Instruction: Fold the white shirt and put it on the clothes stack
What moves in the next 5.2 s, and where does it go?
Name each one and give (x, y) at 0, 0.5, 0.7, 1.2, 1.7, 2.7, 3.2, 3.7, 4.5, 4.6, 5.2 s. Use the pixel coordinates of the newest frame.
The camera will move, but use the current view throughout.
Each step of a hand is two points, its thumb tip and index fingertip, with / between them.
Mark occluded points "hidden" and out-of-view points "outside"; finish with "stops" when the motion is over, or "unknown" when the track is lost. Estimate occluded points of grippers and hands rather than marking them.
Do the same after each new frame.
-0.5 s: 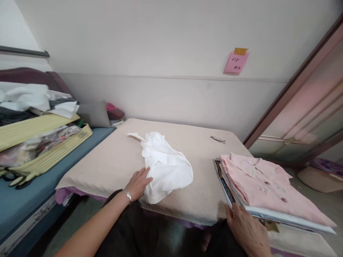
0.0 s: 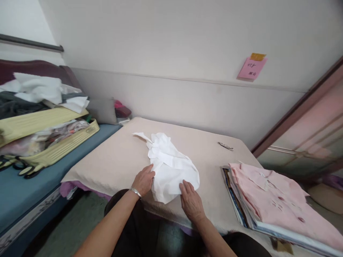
white button-up shirt: (171, 168) (171, 178) (173, 179) (176, 178) (177, 178) (183, 147) (200, 193) (189, 184) (182, 130) (181, 140) (175, 160)
left hand: (151, 177)/(154, 178) (155, 170)/(153, 171) (159, 173)/(156, 173) (171, 193)/(168, 185) (160, 177)/(160, 177) (125, 100)/(128, 98) (112, 77)/(106, 92) (121, 101)/(113, 115) (148, 132)/(147, 133) (149, 145)/(148, 148) (156, 170)/(158, 173)
right hand: (185, 194)/(180, 186) (199, 190)/(202, 196) (200, 187)/(202, 193) (200, 188)/(202, 191) (204, 192)/(206, 194) (288, 92)/(285, 107) (334, 67)/(330, 95) (264, 158)/(268, 161) (230, 152)/(225, 152) (219, 165)/(214, 165) (198, 184)/(193, 181)

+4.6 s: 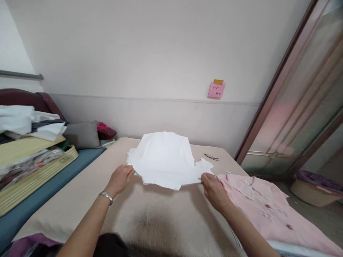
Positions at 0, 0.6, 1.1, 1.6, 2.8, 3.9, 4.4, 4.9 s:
white button-up shirt: (166, 160) (165, 182) (161, 181) (161, 188) (161, 191) (161, 187) (159, 181) (157, 177)
left hand: (133, 170)/(133, 173) (144, 197)/(146, 201) (143, 205)/(137, 207) (151, 193)/(148, 182) (153, 190)/(150, 180) (152, 189)/(149, 180) (185, 164)/(184, 166) unknown
right hand: (205, 182)/(201, 183) (190, 207)/(185, 204) (189, 216)/(189, 217) (181, 219)/(183, 212) (174, 165)/(179, 160) (200, 182)/(201, 177) (194, 181)/(193, 179) (185, 184)/(184, 182)

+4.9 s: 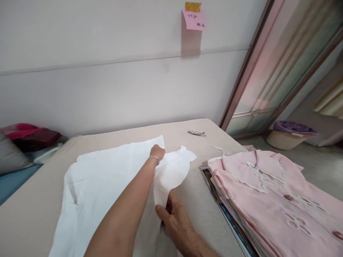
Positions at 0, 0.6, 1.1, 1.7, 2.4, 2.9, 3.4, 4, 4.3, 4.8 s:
white button-up shirt: (115, 200) (113, 207) (110, 206) (118, 217) (119, 215) (116, 213) (114, 212) (112, 214) (118, 217) (121, 215)
right hand: (157, 208)/(157, 201) outside/(160, 232) outside/(159, 234) outside/(165, 242) outside/(161, 248) (162, 255)/(161, 254) outside/(163, 256) outside outside/(167, 256) (162, 240)/(157, 231)

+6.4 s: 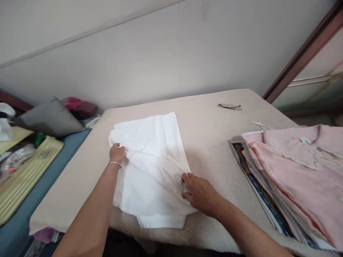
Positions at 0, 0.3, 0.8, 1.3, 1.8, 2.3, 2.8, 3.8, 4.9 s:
left hand: (126, 147)/(123, 146) (128, 142)/(125, 141) (143, 122)/(141, 122) (156, 134)/(151, 133) (154, 138)/(152, 135) (155, 131)/(152, 133) unknown
right hand: (186, 191)/(183, 184) (172, 198)/(170, 177) (180, 188)/(176, 189) (183, 178)/(183, 183) (191, 176)/(191, 184) (184, 177)/(188, 187) (186, 185)/(185, 185) (189, 190)/(187, 187) (191, 186)/(188, 183)

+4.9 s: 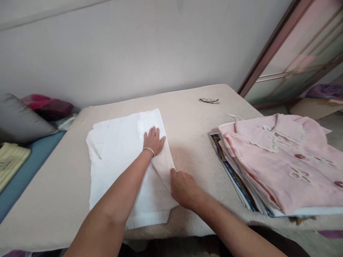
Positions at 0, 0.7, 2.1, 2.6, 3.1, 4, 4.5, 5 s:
white button-up shirt: (130, 168) (132, 172) (129, 158) (138, 160) (131, 163) (131, 164) (140, 169) (136, 173)
right hand: (175, 180)/(172, 178) (155, 210)/(161, 178) (104, 142)/(109, 137) (129, 132)/(132, 131) unknown

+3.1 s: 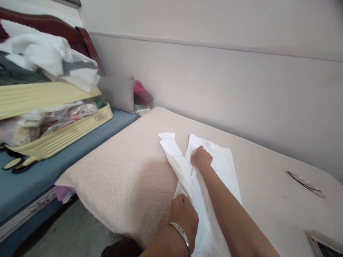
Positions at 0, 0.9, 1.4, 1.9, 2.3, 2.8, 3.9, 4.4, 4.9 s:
white button-up shirt: (209, 196) (205, 195) (211, 209) (214, 215) (209, 212) (209, 209) (210, 209) (210, 208) (212, 203)
left hand: (189, 235)/(188, 211) (192, 226)/(189, 207) (184, 235)/(188, 206) (205, 249)/(194, 225) outside/(189, 237) outside/(201, 231) (195, 254)/(189, 239) (176, 185)/(173, 190) (173, 221)/(171, 211)

